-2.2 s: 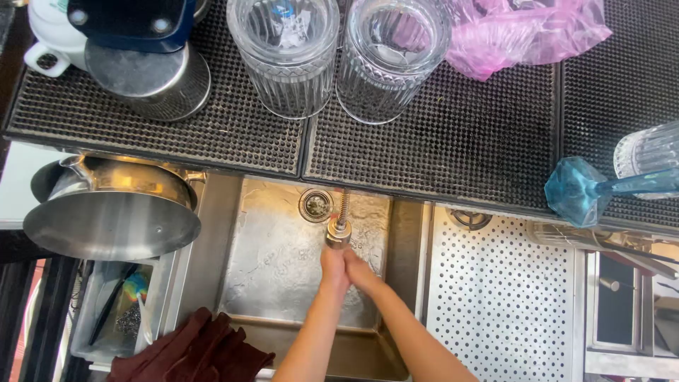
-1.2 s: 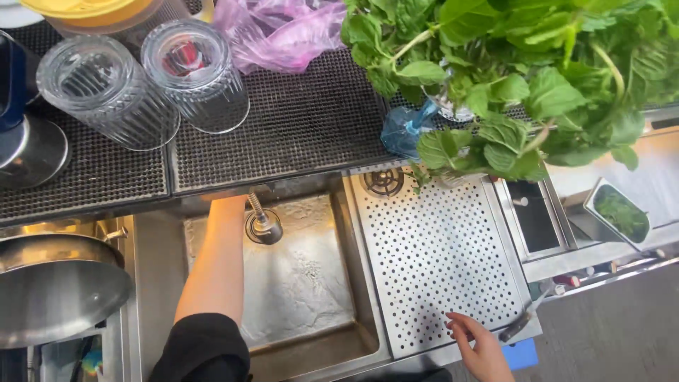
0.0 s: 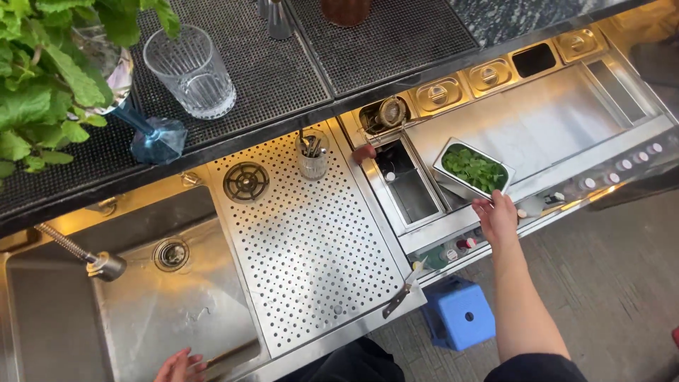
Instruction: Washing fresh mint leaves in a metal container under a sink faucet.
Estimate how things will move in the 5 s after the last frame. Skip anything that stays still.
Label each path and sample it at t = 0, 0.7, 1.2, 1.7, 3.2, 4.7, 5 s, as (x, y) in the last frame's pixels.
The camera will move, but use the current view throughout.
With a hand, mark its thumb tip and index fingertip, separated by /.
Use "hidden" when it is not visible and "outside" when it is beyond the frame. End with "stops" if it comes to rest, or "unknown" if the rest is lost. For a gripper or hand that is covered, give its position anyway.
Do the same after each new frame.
small metal container of mint leaves: (472, 172) (186, 345) (129, 345) (138, 314) (121, 328) (111, 328) (110, 327)
metal faucet lever handle: hidden (130, 198) (130, 198) (169, 214) hidden (32, 261) (32, 261)
right hand: (498, 190)/(493, 192) (269, 318)/(263, 331) (218, 316)/(224, 317) (151, 214)/(154, 207) (179, 325)/(148, 304) (162, 325)/(132, 309) (174, 316)/(156, 314)

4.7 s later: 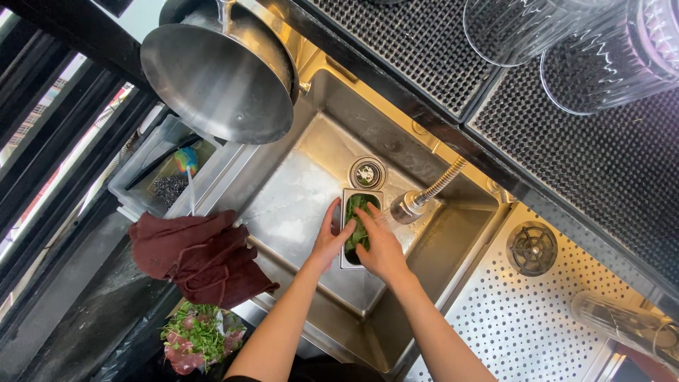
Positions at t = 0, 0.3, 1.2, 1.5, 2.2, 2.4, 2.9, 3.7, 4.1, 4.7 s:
small metal container of mint leaves: (362, 228) (366, 231) (369, 233) (362, 222) (364, 238) (364, 227) (364, 232) (364, 232) (364, 236) (338, 232)
left hand: (354, 224)/(338, 199) (362, 231)/(348, 198) (367, 230)/(353, 197) (355, 219)/(340, 194) (362, 230)/(350, 201) (358, 224)/(343, 197) (358, 229)/(340, 198) (358, 229)/(343, 203) (357, 232)/(343, 206) (333, 234)/(313, 206)
right hand: (358, 246)/(359, 207) (354, 234)/(346, 214) (351, 224)/(359, 202) (361, 231)/(373, 204) (354, 228)/(360, 211) (360, 228)/(371, 208) (346, 238)/(355, 204) (349, 233)/(353, 212) (346, 242)/(350, 216) (387, 197)/(381, 196)

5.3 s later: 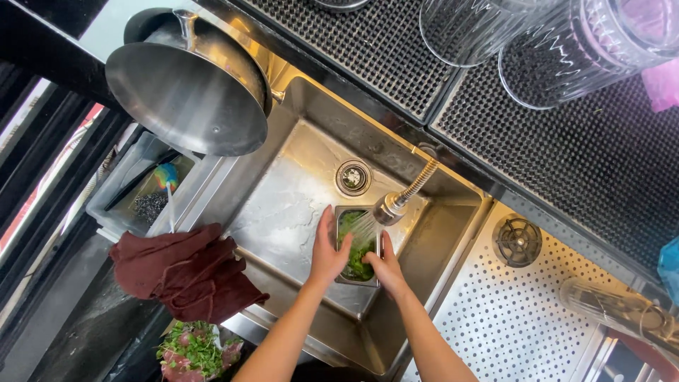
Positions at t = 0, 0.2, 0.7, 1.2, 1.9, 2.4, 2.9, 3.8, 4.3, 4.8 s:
small metal container of mint leaves: (356, 245) (354, 245) (361, 242) (340, 247) (338, 241) (337, 266) (333, 252) (360, 229) (347, 243) (353, 223)
left hand: (352, 238)/(334, 208) (358, 245)/(354, 218) (335, 245)/(335, 222) (306, 255)/(316, 228) (305, 245)/(307, 224) (315, 262)/(315, 252) (317, 243)/(316, 241) (346, 225)/(340, 219) (324, 236)/(319, 230) (269, 266)/(263, 260)
right hand: (367, 258)/(384, 231) (365, 254)/(384, 231) (346, 264)/(391, 229) (321, 276)/(362, 236) (326, 271)/(369, 229) (353, 277)/(354, 251) (350, 262)/(351, 236) (366, 245)/(363, 221) (349, 259)/(333, 226) (353, 225)/(350, 208)

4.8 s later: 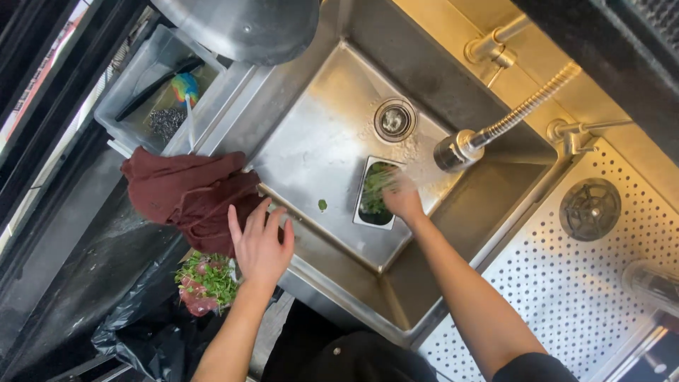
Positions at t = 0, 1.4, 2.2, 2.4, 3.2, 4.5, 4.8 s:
left hand: (293, 226)/(287, 218) (364, 176)/(376, 167) (357, 161)/(363, 152) (358, 164)/(362, 154) (359, 164)/(362, 157) (372, 177)/(386, 170) (374, 179)/(388, 168)
right hand: (383, 193)/(383, 173) (378, 196)/(393, 173) (374, 207)/(382, 170) (378, 195)/(384, 171) (378, 190)/(396, 165) (391, 188)/(391, 185) (386, 196)/(391, 182)

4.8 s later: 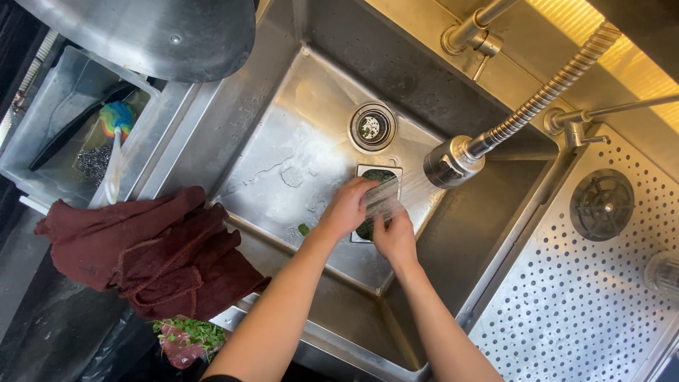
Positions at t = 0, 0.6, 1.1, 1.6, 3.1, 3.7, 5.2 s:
left hand: (362, 198)/(375, 184) (344, 170)/(348, 165) (336, 171)/(338, 166) (337, 173)/(339, 168) (318, 203)/(311, 196) (304, 220)/(306, 216) (374, 222)/(373, 215)
right hand: (378, 214)/(382, 197) (364, 204)/(372, 179) (364, 219)/(367, 191) (375, 217)/(385, 181) (368, 196)/(366, 184) (388, 191)/(377, 187) (412, 182)/(387, 181)

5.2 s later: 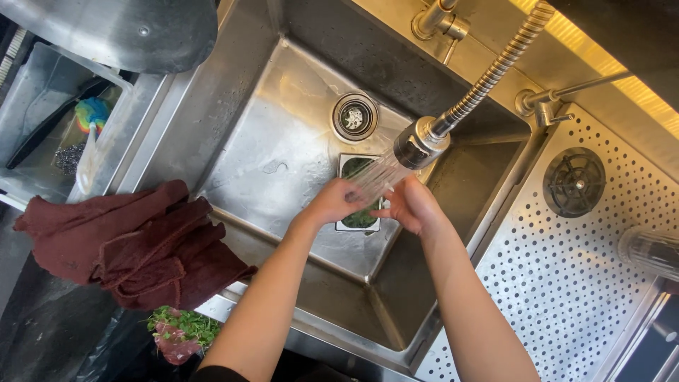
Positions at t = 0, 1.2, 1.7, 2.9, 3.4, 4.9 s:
small metal container of mint leaves: (360, 193) (365, 197) (362, 199) (289, 260) (238, 330) (175, 360)
left hand: (365, 206)/(364, 200) (363, 199)/(338, 181) (350, 200)/(344, 186) (279, 256)/(269, 249) (248, 294)/(230, 298) (273, 373)/(234, 321)
right hand: (399, 164)/(376, 165) (378, 210)/(384, 207) (379, 236)/(388, 227) (281, 268)/(278, 218) (210, 331)/(238, 251) (316, 316)/(326, 231)

